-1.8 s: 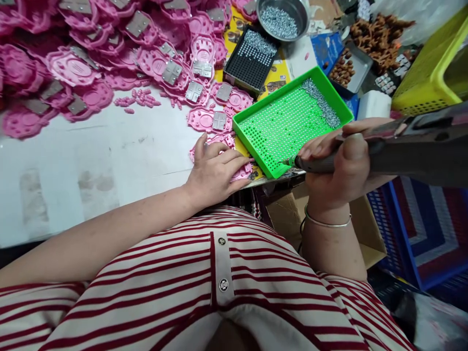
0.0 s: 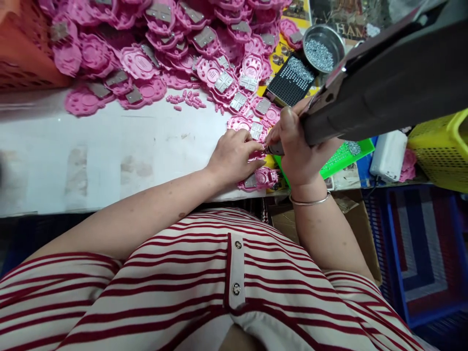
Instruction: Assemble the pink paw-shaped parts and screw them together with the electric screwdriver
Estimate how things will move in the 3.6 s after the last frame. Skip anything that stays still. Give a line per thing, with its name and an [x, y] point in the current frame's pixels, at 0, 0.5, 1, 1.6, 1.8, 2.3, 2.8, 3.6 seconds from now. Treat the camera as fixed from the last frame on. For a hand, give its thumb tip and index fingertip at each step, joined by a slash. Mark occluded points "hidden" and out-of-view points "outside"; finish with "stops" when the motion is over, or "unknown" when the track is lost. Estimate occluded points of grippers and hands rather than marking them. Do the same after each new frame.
electric screwdriver: [393, 134] [434, 166] [422, 165] [388, 127] [372, 116] [365, 106] [362, 104] [364, 108]
left hand: [264, 157]/[262, 151] [260, 167]/[257, 158] [259, 167]/[257, 157] [260, 166]/[256, 146] stops

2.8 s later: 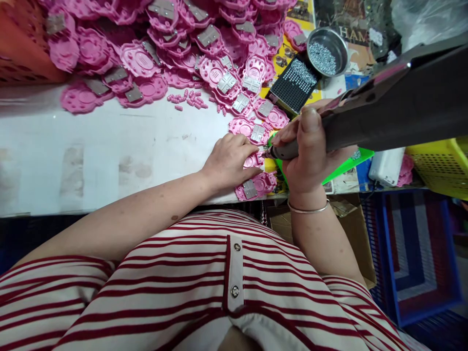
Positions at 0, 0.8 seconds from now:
right hand: [300, 111]/[296, 112] [326, 102]/[314, 106]

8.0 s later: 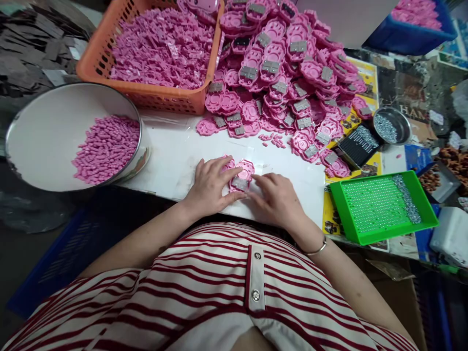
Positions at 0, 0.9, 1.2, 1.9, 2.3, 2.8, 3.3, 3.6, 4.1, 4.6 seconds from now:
pink paw-shaped shell with metal plate: [225, 170] [219, 164] [219, 164] [219, 163] [219, 163] [220, 163] [222, 168] [222, 168] [221, 167] [208, 162]
pink paw-shaped shell with metal plate: [242, 176] [238, 176] [239, 175] [239, 174] [238, 175] [240, 174] [243, 178] [243, 179] [241, 177] [228, 171]
left hand: [245, 193]/[241, 169] [237, 196]/[242, 179] [237, 196]/[242, 179] [237, 194]/[242, 179] [237, 194]/[243, 178] [238, 195]/[242, 179] [238, 201]/[245, 186] [239, 199]/[245, 185] [238, 197]/[244, 185] [228, 190]/[231, 175]
right hand: [250, 190]/[252, 173] [244, 153]/[243, 155] [241, 152]/[247, 157] [241, 152]/[250, 158] [242, 151]/[247, 150] [272, 146]/[271, 147] [235, 148]/[234, 149] [225, 148]/[230, 154] [225, 151]/[232, 154] [229, 127]/[236, 116]

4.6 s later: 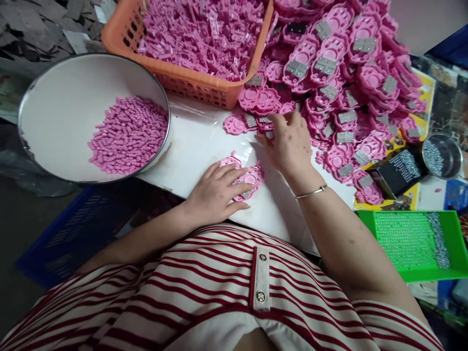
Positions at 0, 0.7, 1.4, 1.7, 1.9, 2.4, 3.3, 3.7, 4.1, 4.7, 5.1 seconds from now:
pink paw-shaped shell with metal plate: [230, 168] [199, 152] [198, 160] stops
pink paw-shaped shell with metal plate: [250, 181] [224, 159] stops
pink paw-shaped shell with metal plate: hidden [286, 159] [250, 170] [247, 171] [250, 171] stops
pink paw-shaped shell with metal plate: hidden [279, 174] [274, 186] [275, 191] [272, 192] [267, 195] [268, 195] [268, 194] [268, 194] [269, 196] [271, 197]
left hand: [247, 202]/[252, 186] [235, 184]/[233, 162] [266, 204]/[265, 181] [271, 212]/[276, 193] [269, 212]/[271, 193] [266, 213]/[267, 196] [266, 215]/[268, 195] unknown
right hand: [259, 133]/[268, 121] [272, 189]/[278, 186] [275, 206]/[273, 188] [338, 194]/[332, 194] [328, 203]/[325, 191] [356, 214]/[346, 200] [276, 170]/[279, 174] [272, 172]/[279, 176] [271, 172]/[280, 177] [290, 163]/[294, 169] [295, 164]/[296, 162]

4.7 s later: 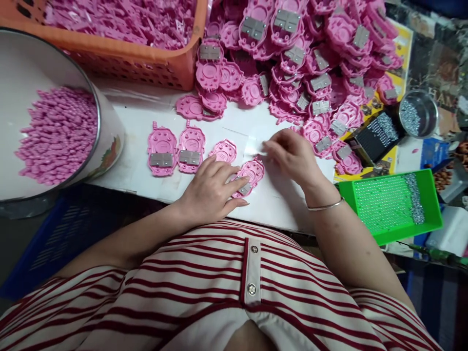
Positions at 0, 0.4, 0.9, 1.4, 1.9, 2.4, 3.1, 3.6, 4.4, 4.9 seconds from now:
pink paw-shaped shell with metal plate: [222, 157] [225, 157] [226, 157] [226, 156] [226, 157] [227, 156] [224, 156] [211, 150] [207, 158] [207, 158]
pink paw-shaped shell with metal plate: [247, 178] [250, 179] [252, 179] [253, 176] [252, 176] [252, 176] [251, 173] [242, 162] [234, 158] [232, 161]
left hand: [246, 199]/[247, 180] [247, 201]/[249, 180] [247, 200]/[250, 180] [249, 198]/[251, 176] [248, 197]/[251, 176] [248, 197]/[251, 176] [248, 192]/[250, 171] [246, 184]/[242, 163] [252, 180]/[269, 169] [265, 205]/[269, 192]
right hand: [265, 140]/[271, 146] [274, 140]/[274, 139] [263, 122]/[255, 118] [228, 134]/[235, 141] [231, 134]/[234, 136] [233, 130]/[238, 135] [245, 115]/[245, 121] [247, 107]/[239, 102] [281, 200]/[273, 192] [289, 182]/[284, 182]

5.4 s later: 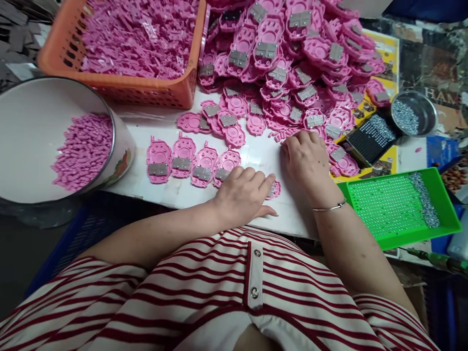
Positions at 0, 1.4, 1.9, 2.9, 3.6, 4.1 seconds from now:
pink paw-shaped shell with metal plate: [266, 188] [249, 180] [247, 179] stops
left hand: [274, 208]/[269, 176] [254, 202]/[254, 187] [252, 200]/[252, 188] [259, 216]/[257, 184] [260, 210]/[259, 199] [261, 210]/[261, 199]
right hand: [286, 146]/[283, 148] [248, 155]/[256, 163] [269, 144]/[273, 150] [297, 200]/[280, 195] [278, 162]/[273, 160] [264, 169]/[269, 171]

